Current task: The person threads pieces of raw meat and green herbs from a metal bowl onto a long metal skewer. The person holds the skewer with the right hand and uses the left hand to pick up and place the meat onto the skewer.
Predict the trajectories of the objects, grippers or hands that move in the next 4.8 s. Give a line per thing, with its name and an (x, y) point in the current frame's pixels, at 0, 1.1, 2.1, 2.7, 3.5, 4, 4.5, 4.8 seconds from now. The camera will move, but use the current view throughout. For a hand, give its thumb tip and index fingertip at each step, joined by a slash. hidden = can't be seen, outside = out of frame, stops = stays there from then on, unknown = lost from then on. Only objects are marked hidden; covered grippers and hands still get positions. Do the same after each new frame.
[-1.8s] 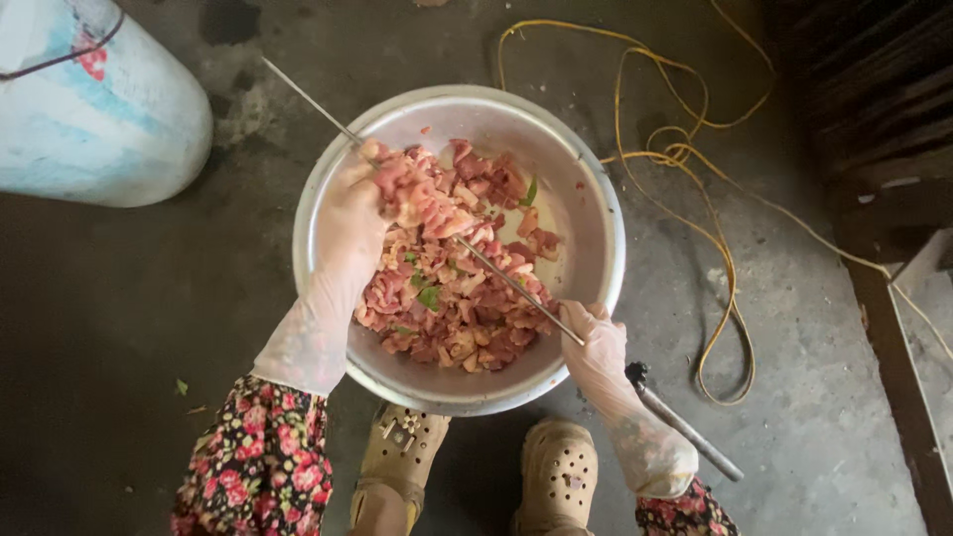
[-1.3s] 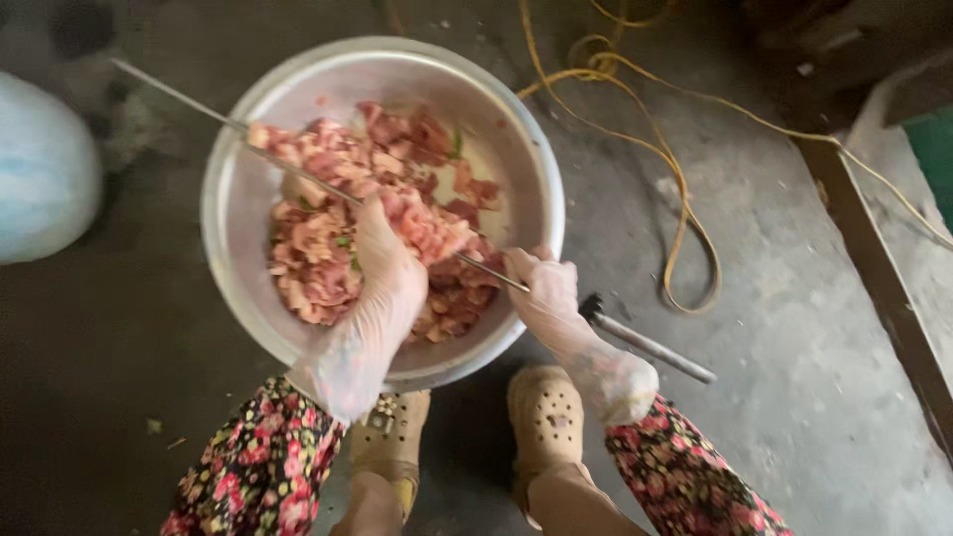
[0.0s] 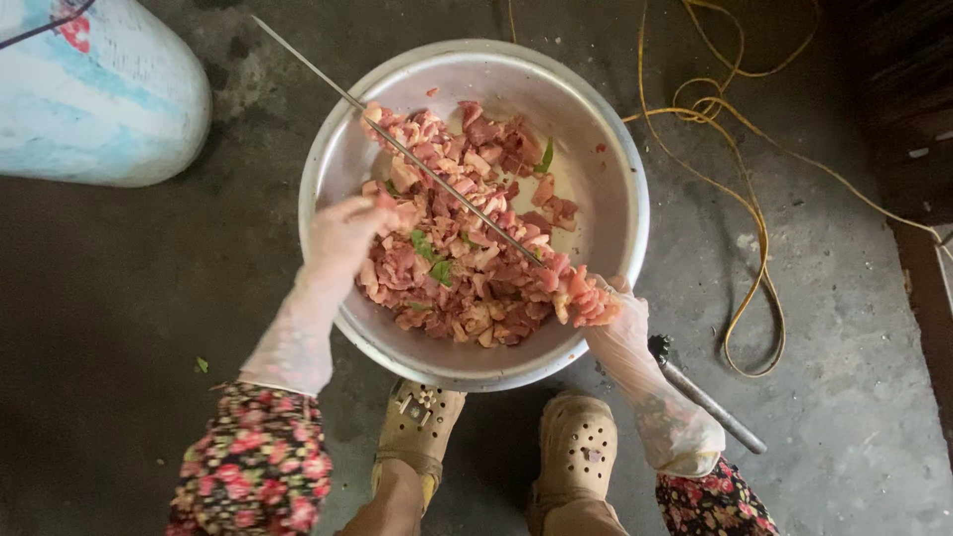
pink raw meat piece: (393, 211) (357, 115) (367, 121) (469, 210) (470, 214) (475, 208) (472, 206) (465, 209)
small pink raw meat piece: hidden hidden hidden hidden (406, 244) (370, 139) (391, 128) (434, 185)
left hand: (388, 214)/(393, 214) (340, 110)/(347, 97) (366, 135)/(369, 105) (418, 256)/(415, 249) (409, 258)/(407, 245) (366, 148)/(374, 141) (391, 146)/(398, 128) (414, 247)/(415, 246)

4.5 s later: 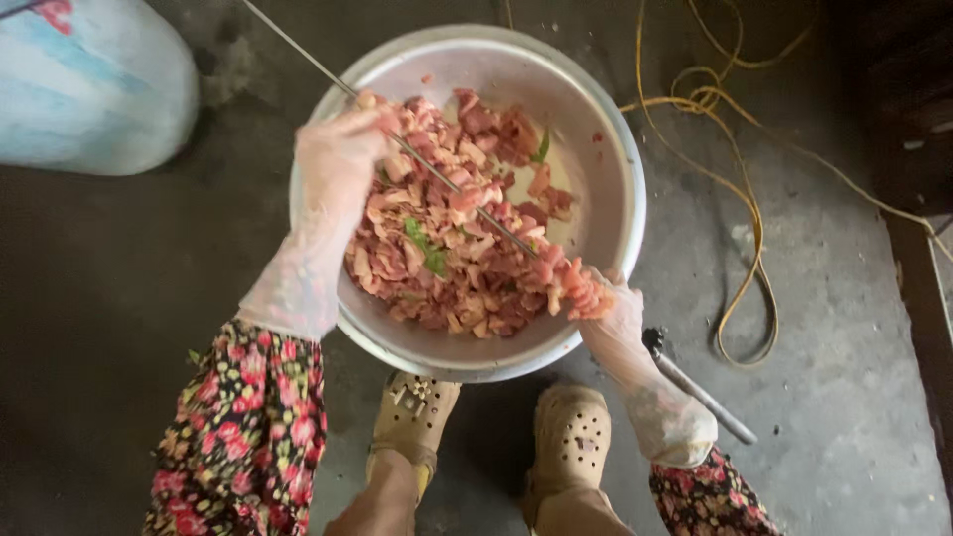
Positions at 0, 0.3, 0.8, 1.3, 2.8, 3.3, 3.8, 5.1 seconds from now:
long metal skewer: (494, 223) (492, 229) (495, 232) (503, 239) (504, 234) (501, 233) (501, 238) (514, 238)
small pink raw meat piece: (383, 119) (427, 177) (429, 179) (437, 184) hidden hidden hidden hidden
pale fatty meat piece: hidden hidden (400, 238) (381, 198) (441, 182) (472, 208) (476, 215) (477, 205)
fat-edged raw meat piece: hidden hidden hidden hidden hidden hidden (398, 244) (357, 107)
left hand: (383, 137)/(390, 119) (407, 240)/(408, 239) (402, 252)/(398, 243) (367, 198)/(379, 196) (428, 177)/(450, 170) (426, 288)/(420, 277) (393, 251)/(399, 240) (352, 119)/(341, 94)

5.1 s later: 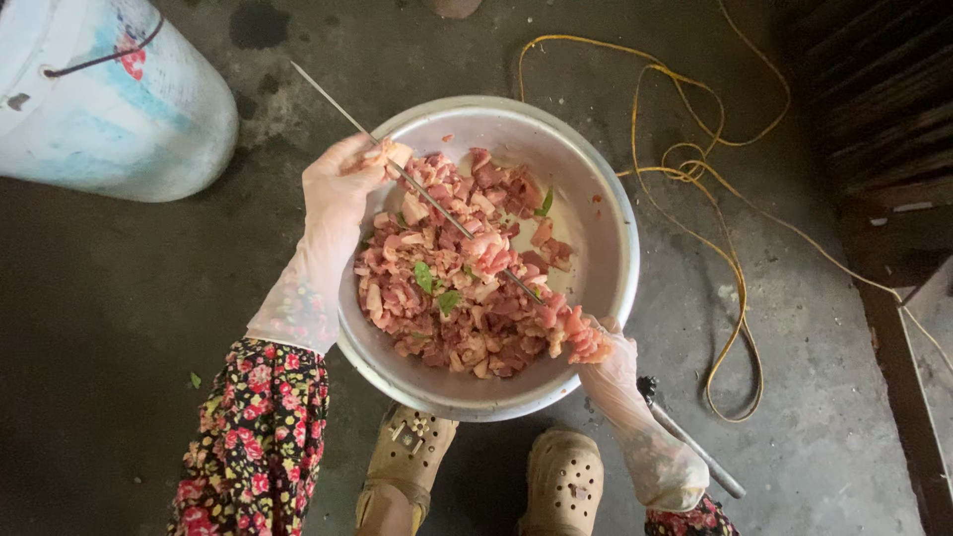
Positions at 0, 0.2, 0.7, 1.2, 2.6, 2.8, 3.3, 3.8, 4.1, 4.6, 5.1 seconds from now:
long metal skewer: (517, 281) (517, 280) (508, 278) (496, 279) (510, 288) (515, 288) (517, 284) (512, 280) (518, 279) (519, 283) (519, 274)
fat-edged raw meat piece: (387, 155) (382, 157) (390, 162) (494, 261) (499, 269) (503, 269) (504, 269) (504, 269) (508, 266) stops
small fatty meat piece: hidden hidden hidden hidden hidden hidden hidden (408, 269) (382, 174) (385, 146) (458, 212)
left hand: (382, 165)/(374, 143) (380, 153)/(379, 142) (382, 154)/(392, 143) (473, 260)/(493, 242) (415, 326)/(417, 323) (422, 341)/(427, 335) (426, 328)/(429, 327) (413, 278)/(421, 270) (388, 182)/(389, 169) (390, 154)/(397, 143) (457, 230)/(477, 219)

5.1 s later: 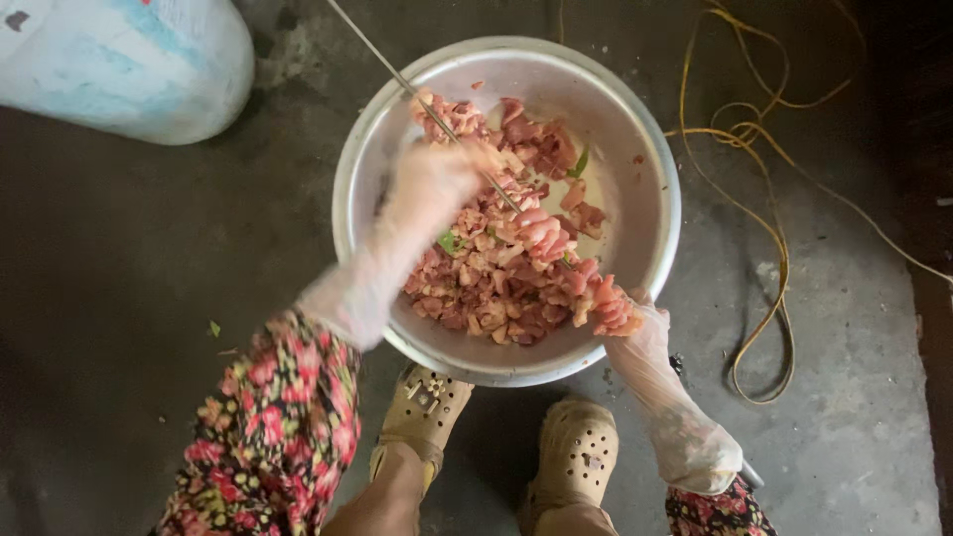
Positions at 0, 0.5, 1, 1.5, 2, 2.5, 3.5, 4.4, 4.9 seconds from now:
small fatty meat piece: (476, 156) (505, 195) (508, 198) (505, 196) (509, 194) (509, 188) hidden hidden hidden
pink raw meat chunk: hidden hidden (423, 157) (401, 96) (420, 102) (435, 131) (514, 200) (500, 202) (508, 199)
red meat piece with fat strip: hidden hidden hidden hidden hidden hidden hidden (430, 220) (412, 177)
left hand: (475, 177)/(497, 165) (401, 261)/(397, 260) (410, 160)/(413, 155) (407, 110)/(410, 86) (426, 113)/(426, 88) (411, 127)/(434, 138) (501, 205)/(516, 193) (431, 220)/(436, 206) (422, 193)/(431, 167)

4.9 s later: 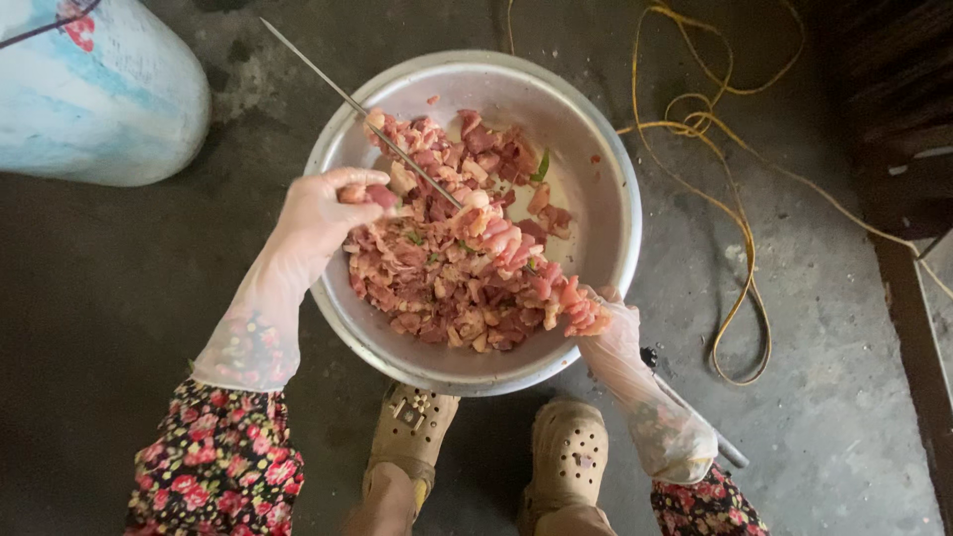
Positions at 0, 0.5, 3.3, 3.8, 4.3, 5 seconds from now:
long metal skewer: (503, 247) (507, 246) hidden (524, 222) (507, 246) (509, 252)
red meat piece with fat strip: (369, 195) (336, 167) hidden (381, 115) (357, 129) (357, 136)
left hand: (381, 210)/(388, 183) (352, 179)/(357, 160) unknown

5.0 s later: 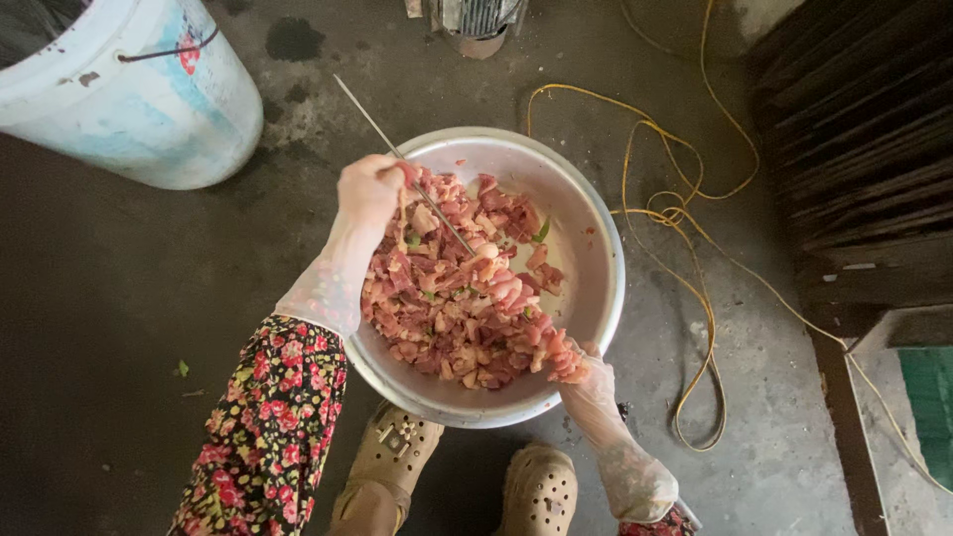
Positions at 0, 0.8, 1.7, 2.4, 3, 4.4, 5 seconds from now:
red meat piece with fat strip: (405, 176) (428, 200) (382, 218) (414, 161) (400, 185) (440, 215) (438, 216)
left hand: (401, 174)/(413, 173) (427, 221)/(434, 201) (380, 209)/(391, 215) (408, 147)/(423, 144) (399, 185)/(406, 174) (440, 246)/(439, 222) (441, 248)/(440, 231)

